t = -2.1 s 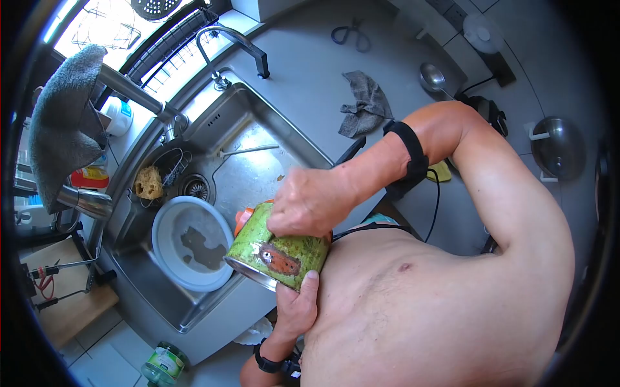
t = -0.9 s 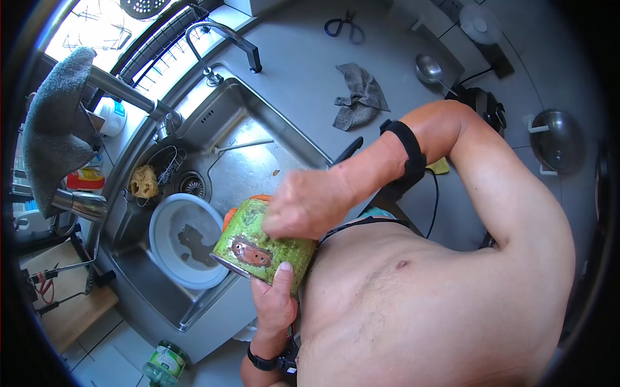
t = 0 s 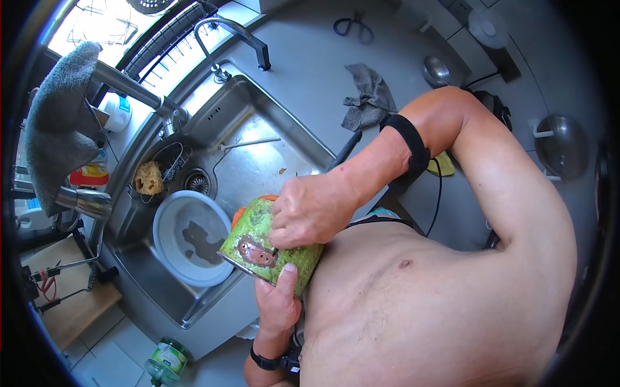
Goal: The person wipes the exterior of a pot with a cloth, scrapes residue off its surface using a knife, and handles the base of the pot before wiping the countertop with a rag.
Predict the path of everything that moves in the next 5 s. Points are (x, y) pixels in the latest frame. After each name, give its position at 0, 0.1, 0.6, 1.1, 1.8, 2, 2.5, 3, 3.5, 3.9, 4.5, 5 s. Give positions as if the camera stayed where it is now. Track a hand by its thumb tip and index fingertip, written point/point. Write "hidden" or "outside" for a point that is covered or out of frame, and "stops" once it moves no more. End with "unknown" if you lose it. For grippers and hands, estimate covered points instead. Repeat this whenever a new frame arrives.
black-handled knife: (276, 251) (263, 241) hidden hidden hidden hidden hidden (253, 228) (256, 221) (280, 243) (260, 212) (258, 213)
left hand: (293, 265)/(274, 235) (292, 265)/(276, 237) (291, 265)/(273, 237) (294, 265)/(275, 234) (295, 266)/(288, 239) (295, 266)/(290, 241) (295, 264)/(293, 241) (296, 267)/(285, 239) (287, 267)/(272, 238) (272, 260)/(259, 234) (264, 259)/(253, 235) (267, 256)/(253, 231)
right hand: (296, 238)/(293, 231) (286, 231)/(282, 223) (288, 235)/(282, 226) (281, 250)/(273, 243) (269, 245)/(261, 236) (272, 235)/(265, 228) (268, 233)/(262, 223) (274, 221)/(272, 210) (276, 214)/(273, 205) (304, 237)/(299, 228) (283, 218)/(282, 210) (285, 226)/(281, 217)

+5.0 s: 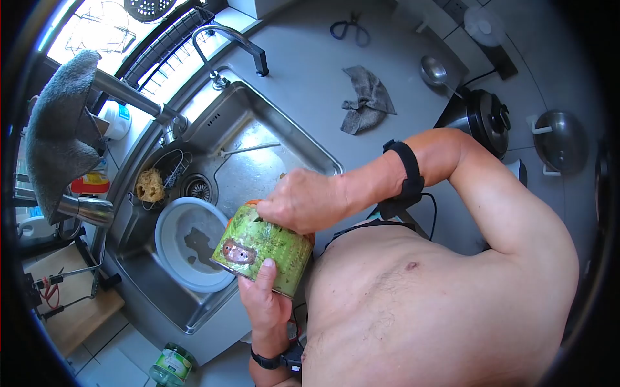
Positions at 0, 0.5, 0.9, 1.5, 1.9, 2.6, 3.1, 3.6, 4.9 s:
green pot with orange base: (263, 248) (264, 249) (261, 247) (262, 246) (258, 245) (254, 248) (256, 248) (253, 248) (237, 279)
black-handled knife: (260, 219) (258, 220) (269, 251) (272, 211) (263, 195) (269, 195) (301, 202) (301, 212) (329, 73)
left hand: (270, 260)/(255, 236) (271, 263)/(256, 236) (267, 268)/(254, 237) (248, 259)/(245, 236) (239, 255)/(238, 237) (228, 259)/(228, 240) (225, 259)/(228, 239) (205, 251)/(220, 234) (193, 303)/(203, 277)
right hand: (287, 230)/(283, 222) (289, 224)/(281, 212) (291, 232)/(287, 222) (291, 210)/(293, 202) (274, 197)/(276, 187) (274, 195)/(276, 190) (279, 204)/(286, 207) (281, 213)/(286, 217) (311, 57)/(313, 64)

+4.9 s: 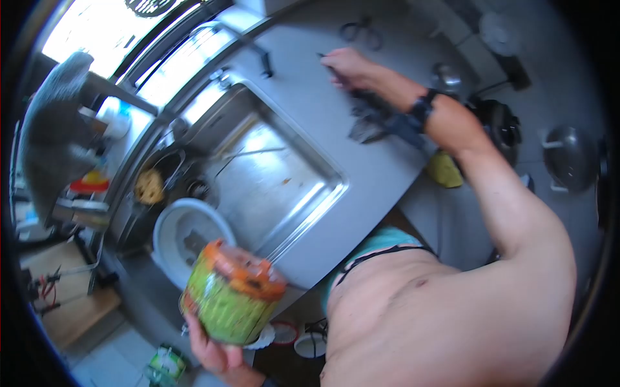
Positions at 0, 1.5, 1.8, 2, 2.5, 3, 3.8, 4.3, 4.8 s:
green pot with orange base: (232, 292) (250, 386) outside outside (229, 379) (227, 360) (324, 254) (351, 225) (348, 226)
black-handled knife: (338, 76) (309, 71) stops
gray cloth rag: (368, 120) (243, 253) (202, 266) (227, 339) (208, 325) (197, 358) (386, 144) stops
left hand: (186, 314)/(198, 288) outside outside outside outside/(215, 382) (199, 369)/(201, 347) (288, 268)/(292, 240) (327, 233)/(327, 211) (321, 233)/(329, 212)
right hand: (320, 59)/(322, 67) (265, 251)/(259, 246) (223, 280)/(219, 277) (239, 337)/(235, 335) (209, 331)/(204, 327) (201, 354)/(192, 351) (377, 209)/(373, 195) (389, 209)/(383, 197) (389, 202)/(382, 195)

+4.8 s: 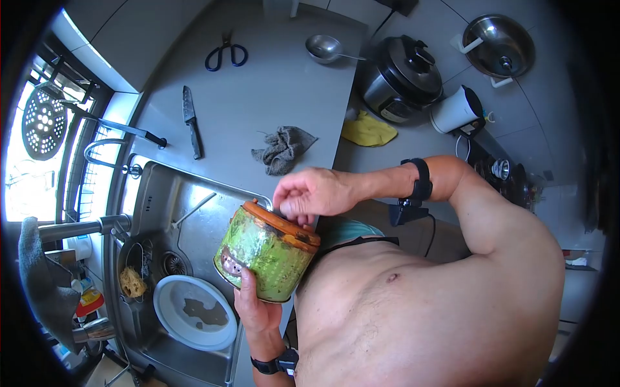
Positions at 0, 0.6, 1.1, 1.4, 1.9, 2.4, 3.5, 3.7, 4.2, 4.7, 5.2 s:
left hand: (241, 271)/(247, 247) (237, 273)/(239, 248) (268, 278)/(244, 249) (274, 290)/(246, 258) (294, 296)/(268, 269) (289, 299)/(274, 271) (278, 305)/(251, 268) (275, 308)/(249, 269) (195, 292)/(215, 260) (241, 285)/(229, 257) (224, 277)/(230, 255)
right hand: (285, 217)/(281, 210) (302, 234)/(299, 227) (311, 243)/(309, 226) (316, 248)/(313, 234) (285, 230)/(285, 222) (289, 221)/(301, 226) (299, 208)/(292, 196) (301, 207)/(280, 196) (269, 204)/(279, 212) (286, 218)/(289, 220) (297, 240)/(276, 224)

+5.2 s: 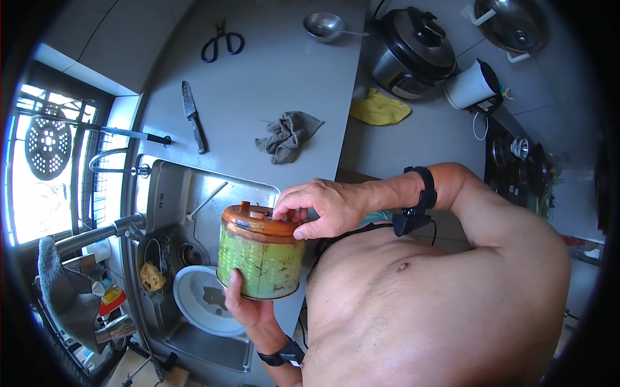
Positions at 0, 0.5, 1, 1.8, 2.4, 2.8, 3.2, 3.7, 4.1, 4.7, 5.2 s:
left hand: (230, 273)/(236, 250) (220, 265)/(230, 244) (224, 265)/(233, 245) (232, 278)/(237, 255) (220, 281)/(229, 259) stops
right hand: (299, 236)/(277, 220) (281, 236)/(279, 220) (277, 235)/(286, 222) (267, 233)/(279, 232) (282, 228)/(274, 224) (281, 230)/(279, 224) (283, 228)/(282, 221) (285, 229)/(284, 219) (288, 227)/(293, 222) (290, 225)/(286, 219) (281, 222)/(286, 219)

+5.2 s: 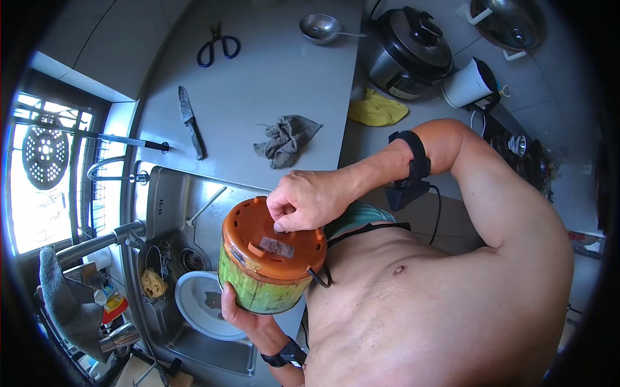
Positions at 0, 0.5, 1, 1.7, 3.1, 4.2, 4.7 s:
right hand: (283, 229)/(288, 225) (284, 229)/(282, 224) (283, 231)/(285, 225) (278, 224)/(276, 221) (265, 132)/(268, 128) (280, 229)/(285, 220) (284, 228)/(285, 218)

